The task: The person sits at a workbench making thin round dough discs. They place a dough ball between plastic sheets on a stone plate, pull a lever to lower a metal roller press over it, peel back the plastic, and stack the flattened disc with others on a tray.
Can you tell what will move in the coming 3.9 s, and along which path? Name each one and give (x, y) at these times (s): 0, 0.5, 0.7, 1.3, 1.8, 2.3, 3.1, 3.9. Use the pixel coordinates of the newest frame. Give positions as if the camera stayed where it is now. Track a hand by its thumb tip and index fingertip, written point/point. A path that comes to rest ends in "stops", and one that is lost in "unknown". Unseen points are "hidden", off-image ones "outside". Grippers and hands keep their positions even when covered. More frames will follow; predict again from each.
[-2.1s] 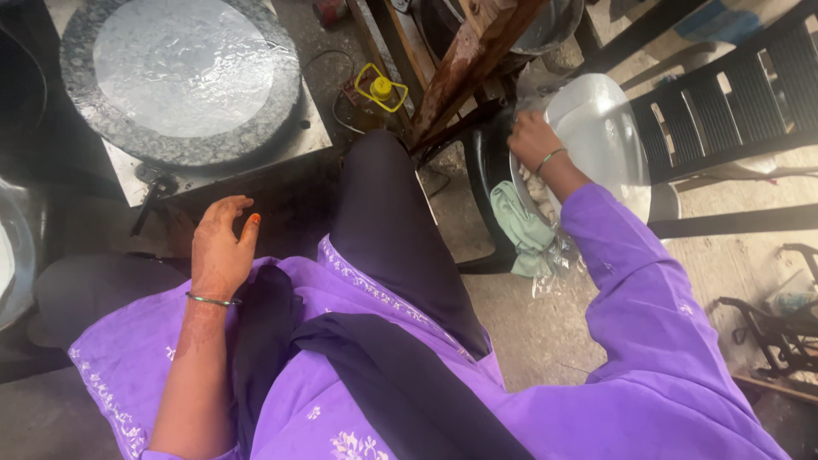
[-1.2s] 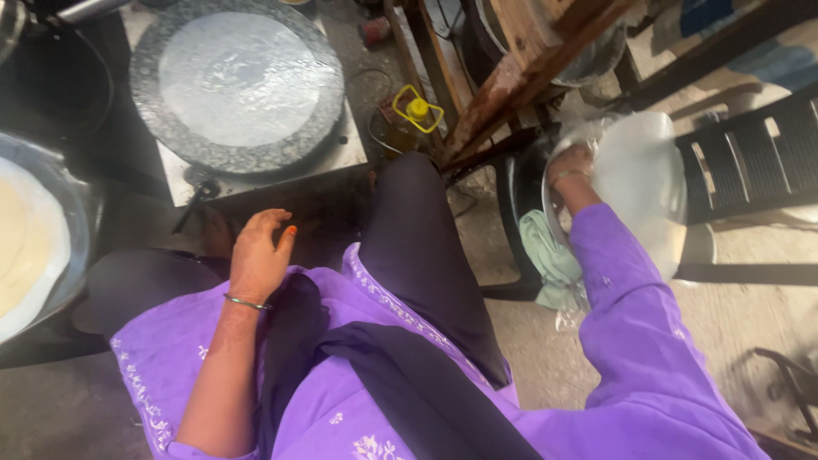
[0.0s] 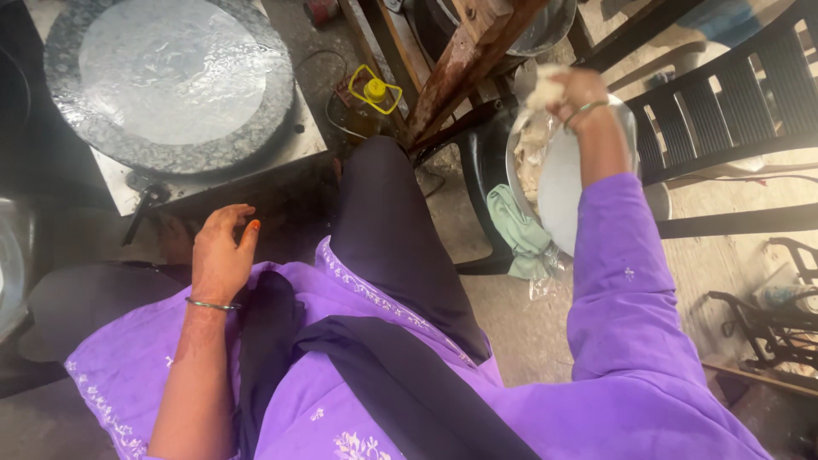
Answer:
piece of dough: (547, 89) (279, 98) (257, 140) (208, 145) (212, 129) (195, 123) (186, 142) (197, 152)
left hand: (256, 223)/(251, 208) (211, 120)/(234, 121) (191, 132)/(218, 135) (214, 149)/(216, 126) (223, 149)/(205, 112) (183, 144)/(169, 109) (171, 129)/(189, 131) (223, 141)/(218, 149)
right hand: (552, 71)/(545, 71) (296, 27)/(295, 73) (259, 60)/(262, 108) (250, 97)/(246, 97) (224, 131)/(209, 110) (213, 127)/(201, 110) (199, 150)/(179, 134) (217, 135)/(211, 113)

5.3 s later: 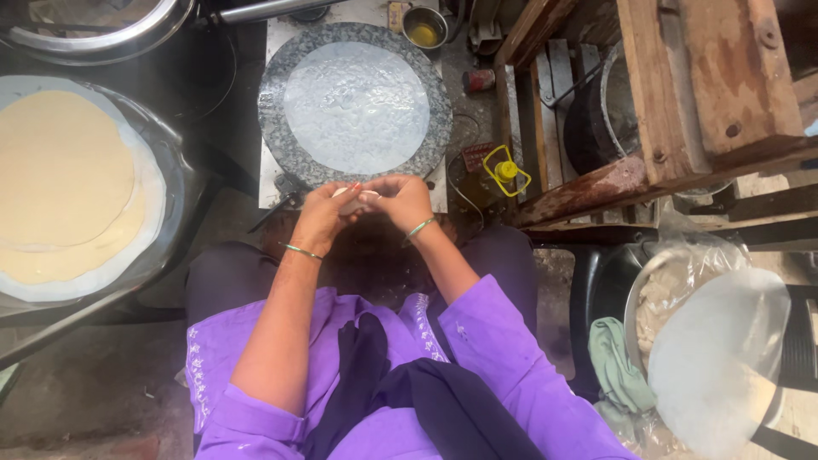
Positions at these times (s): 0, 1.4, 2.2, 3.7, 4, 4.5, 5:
piece of dough: (350, 194) (328, 194) (390, 99) (359, 107) (357, 98) (367, 97) (355, 100)
left hand: (355, 185)/(358, 189) (336, 171)/(343, 181) (279, 158)/(321, 157) (283, 151)/(323, 149) (280, 150)/(319, 148) (274, 148)/(315, 145) (273, 146)/(315, 145)
right hand: (364, 196)/(363, 189) (576, 215)/(579, 223) (380, 106)/(385, 84) (368, 90)/(376, 55) (346, 70)/(360, 44) (327, 90)/(336, 53) (359, 114)/(366, 80)

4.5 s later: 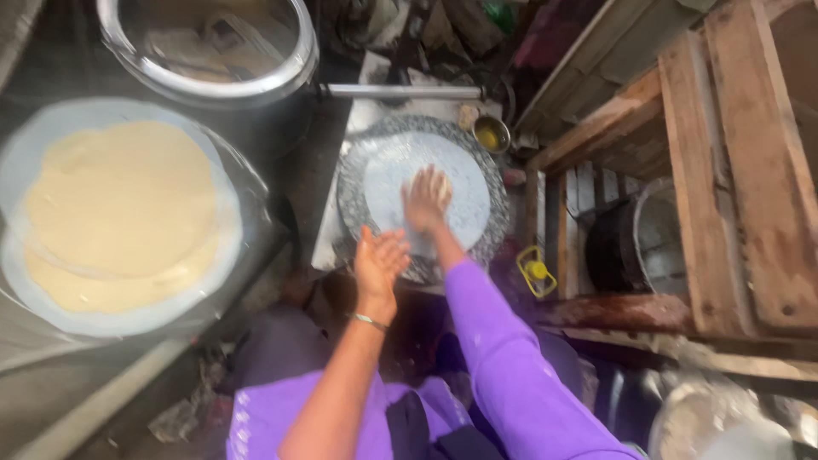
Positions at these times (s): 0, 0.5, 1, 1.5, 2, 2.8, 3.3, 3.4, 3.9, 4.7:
piece of dough: (438, 190) (426, 190) (419, 185) (430, 183) (427, 197) stops
left hand: (362, 228)/(393, 230) (363, 227)/(394, 230) (362, 229)/(392, 231) (364, 232)/(391, 232) (351, 232)/(379, 235) (387, 273)/(386, 268) (368, 284)/(370, 276) stops
right hand: (405, 177)/(420, 148) (429, 203)/(441, 175) (406, 171)/(429, 141) (400, 183)/(424, 150) (508, 204)/(469, 200) outside outside outside outside outside

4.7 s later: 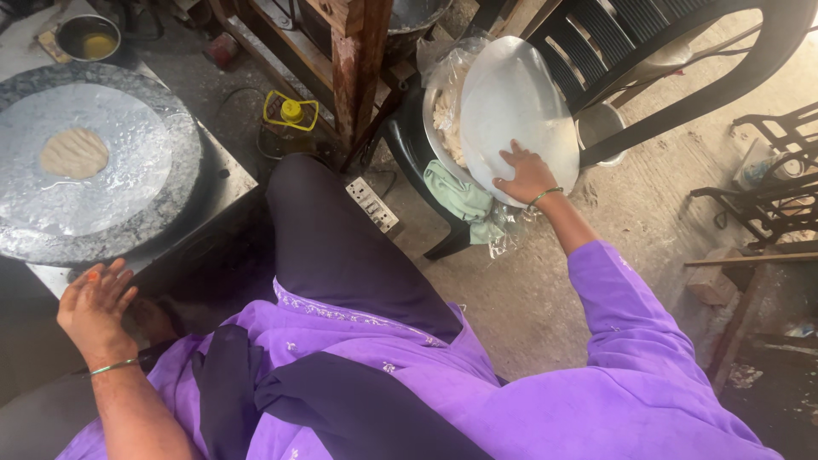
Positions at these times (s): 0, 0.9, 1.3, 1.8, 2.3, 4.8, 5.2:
round translucent plastic sheet: (519, 120) (681, 24) (281, 20) outside (40, 152) (56, 164) (56, 164)
metal roller press frame: hidden hidden hidden outside hidden outside (7, 148)
left hand: (89, 280)/(98, 268) (94, 273)/(98, 264) (106, 259)/(109, 252) (14, 209)/(12, 210) (52, 227)/(31, 237) outside (212, 284)/(174, 290)
right hand: (496, 182)/(502, 151) (727, 44)/(721, 14) (483, 16)/outside (128, 120)/(130, 114) (161, 199)/(163, 205) (171, 104)/(165, 110) (346, 94)/(348, 94)

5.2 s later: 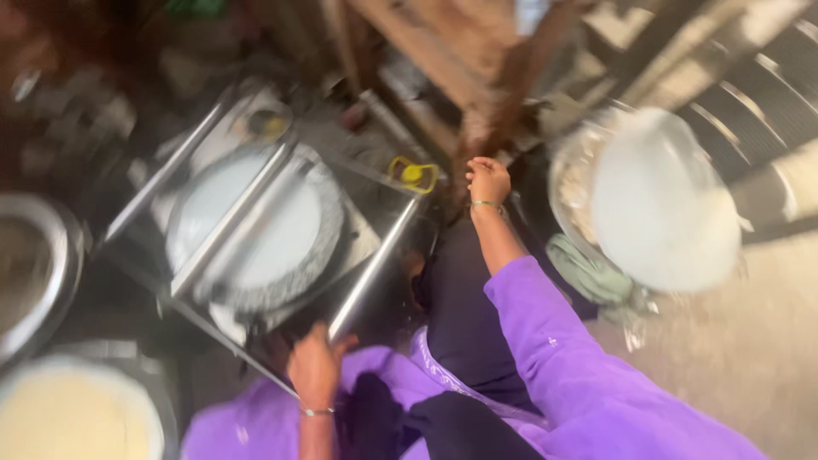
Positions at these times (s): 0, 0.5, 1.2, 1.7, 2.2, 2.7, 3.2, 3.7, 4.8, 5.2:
dark wooden stick: hidden (499, 180) (505, 243) (519, 265) (503, 239) (457, 180) (438, 184) (439, 184) (516, 229) (522, 259)
left hand: (354, 336)/(324, 337) (362, 341)/(343, 341) (355, 345)/(333, 348) (343, 353)/(319, 356) (355, 341)/(337, 339) (363, 324)/(342, 334) (361, 323)/(345, 340) (358, 324)/(342, 339) (348, 332)/(332, 348) (338, 335)/(320, 349)
right hand: (476, 160)/(478, 159) (503, 163)/(526, 148) (518, 233)/(530, 227) (515, 271)/(524, 260) (503, 219)/(518, 214) (461, 153)/(478, 150) (442, 160)/(451, 158) (440, 160)/(450, 156) (511, 228)/(523, 216) (519, 255)/(530, 243)

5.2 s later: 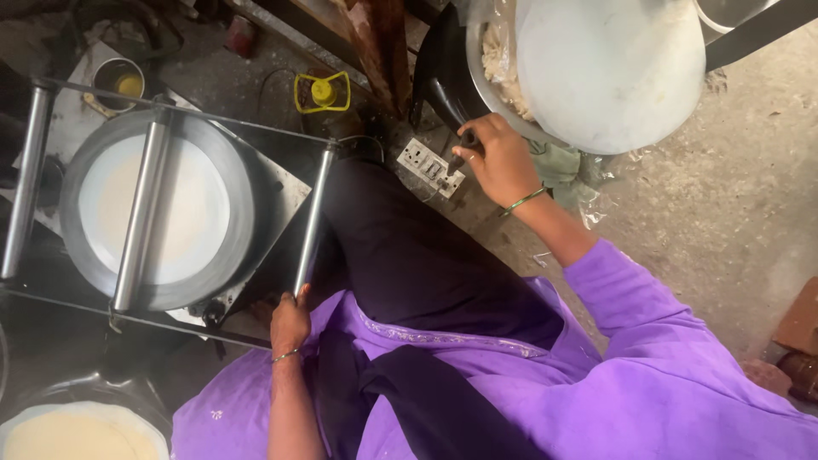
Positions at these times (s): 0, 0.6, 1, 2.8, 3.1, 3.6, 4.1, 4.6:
round translucent plastic sheet: (155, 208) (155, 208) (155, 208) (155, 208) (155, 208) (155, 208) (177, 194) (163, 201)
metal roller press frame: (141, 215) (141, 213) (148, 211) hidden hidden hidden outside outside
dark wooden stick: (459, 156) (444, 144) (404, 94) hidden hidden hidden hidden hidden
round speckled stone plate: (157, 211) (157, 211) (157, 211) (137, 213) (137, 207) (130, 212) (143, 210) (137, 217)
right hand: (454, 151)/(464, 134) (443, 130)/(453, 115) (409, 73)/(417, 61) (216, 250)/(214, 236) (215, 239)/(211, 227) (211, 220)/(210, 207) (210, 139)/(210, 116) (185, 129)/(179, 102)

